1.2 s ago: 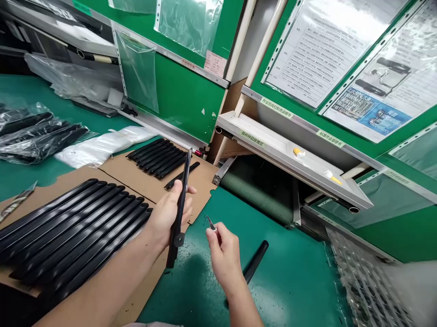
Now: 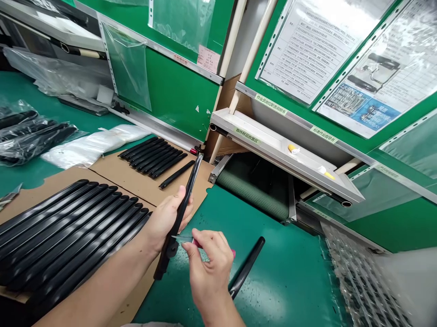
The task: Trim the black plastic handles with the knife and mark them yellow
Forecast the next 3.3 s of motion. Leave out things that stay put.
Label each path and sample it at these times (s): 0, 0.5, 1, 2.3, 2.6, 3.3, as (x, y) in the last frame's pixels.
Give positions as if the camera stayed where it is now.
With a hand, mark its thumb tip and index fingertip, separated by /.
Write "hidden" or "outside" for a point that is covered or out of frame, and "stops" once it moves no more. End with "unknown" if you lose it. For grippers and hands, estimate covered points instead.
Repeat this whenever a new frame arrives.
long black plastic handle: (179, 216) (180, 218) (194, 221) (180, 207) (177, 211) hidden
pink craft knife: (206, 245) (223, 212) (245, 179) (223, 231) (225, 229) (224, 221)
left hand: (186, 184)/(192, 202) (192, 190)/(185, 211) (203, 226)/(198, 227) (189, 204)/(181, 214) (187, 210)/(179, 217) unknown
right hand: (188, 242)/(188, 233) (202, 205)/(201, 199) (245, 168)/(231, 174) (193, 252)/(223, 241) (205, 239)/(222, 236) (207, 221)/(213, 226)

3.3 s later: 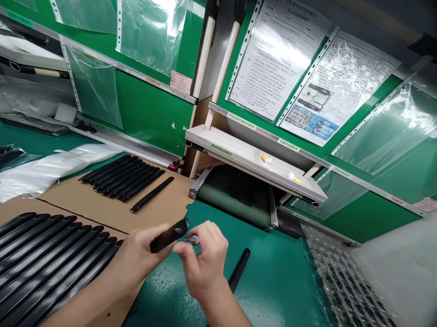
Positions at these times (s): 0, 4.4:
right hand: (176, 242)/(187, 247) outside

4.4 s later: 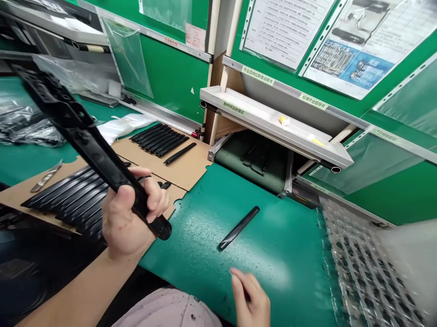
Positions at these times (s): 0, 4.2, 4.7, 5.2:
long black plastic handle: (96, 150) hidden hidden (199, 196)
yellow marker with white tip: (316, 141) (254, 145) (243, 143) (232, 145)
right hand: (234, 275)/(226, 272) (227, 168)/(232, 172) (222, 160)/(227, 165) (209, 166)/(214, 172)

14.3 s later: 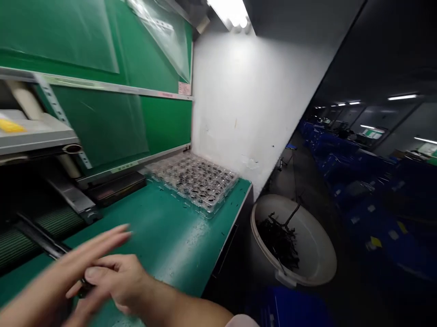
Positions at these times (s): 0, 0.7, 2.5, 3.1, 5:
glossy black plastic cover: outside outside outside outside (147, 262)
right hand: (92, 263)/(84, 283) outside outside outside unknown

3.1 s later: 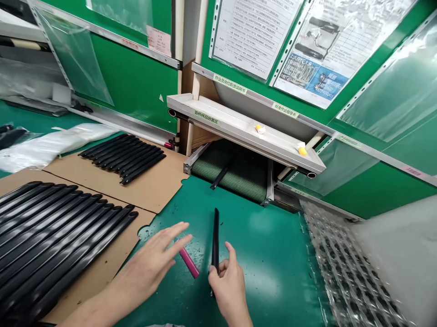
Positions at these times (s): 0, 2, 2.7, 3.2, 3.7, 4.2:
pink craft knife: (188, 261) (188, 261) (188, 261) (182, 247) (196, 263) (200, 263)
glossy black plastic cover: (216, 247) (267, 261) stops
long black plastic handle: (223, 174) (230, 194) (114, 283) (141, 259) (143, 252) (149, 243)
left hand: (168, 255)/(191, 240) (231, 222)/(235, 213) (177, 283)/(188, 264) (161, 253)/(171, 236) (165, 248)/(178, 237) (166, 228)/(179, 219)

